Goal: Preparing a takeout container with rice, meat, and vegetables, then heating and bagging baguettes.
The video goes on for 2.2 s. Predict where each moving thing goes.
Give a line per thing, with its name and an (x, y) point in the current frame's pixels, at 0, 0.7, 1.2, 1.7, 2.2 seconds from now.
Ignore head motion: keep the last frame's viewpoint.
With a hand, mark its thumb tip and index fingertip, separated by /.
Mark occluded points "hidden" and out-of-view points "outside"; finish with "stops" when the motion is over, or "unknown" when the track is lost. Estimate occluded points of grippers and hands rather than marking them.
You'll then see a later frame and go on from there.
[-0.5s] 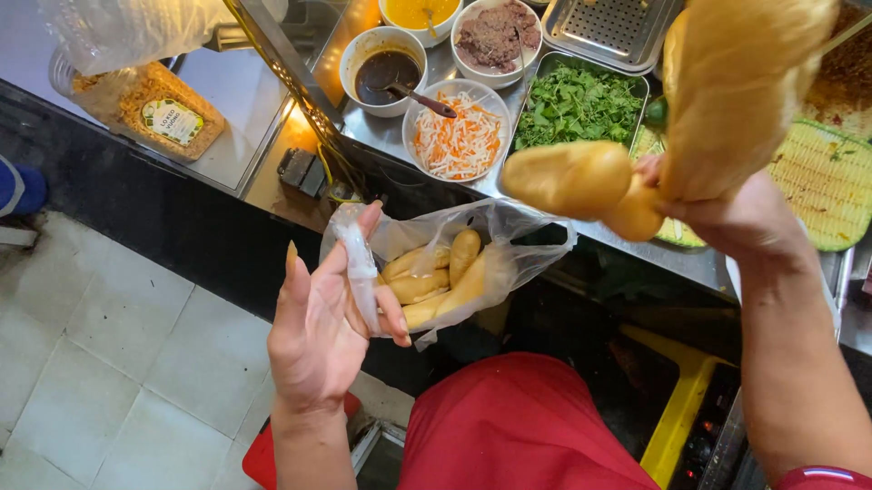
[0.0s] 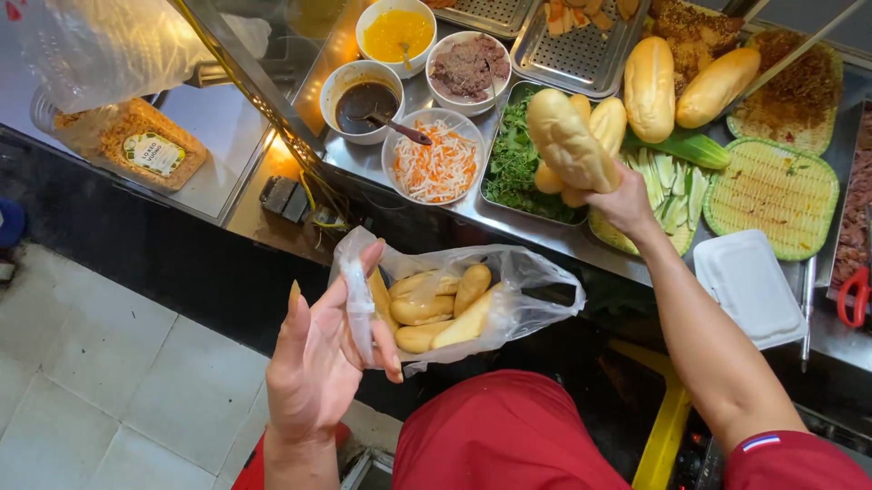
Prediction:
clear plastic bag of baguettes: (440, 304) (411, 320) (382, 333) (293, 339) (168, 381)
bunch of baguettes: (575, 144) (602, 141) (586, 143) (586, 143) hidden
left hand: (286, 299)/(380, 253) (268, 317)/(363, 264) (227, 308)/(329, 269) (302, 383)/(269, 319) (47, 365)/(50, 349)
right hand: (576, 198)/(582, 166) (605, 153)/(613, 155) (526, 225)/(565, 189) (345, 319)/(339, 305) (274, 281)/(267, 272)

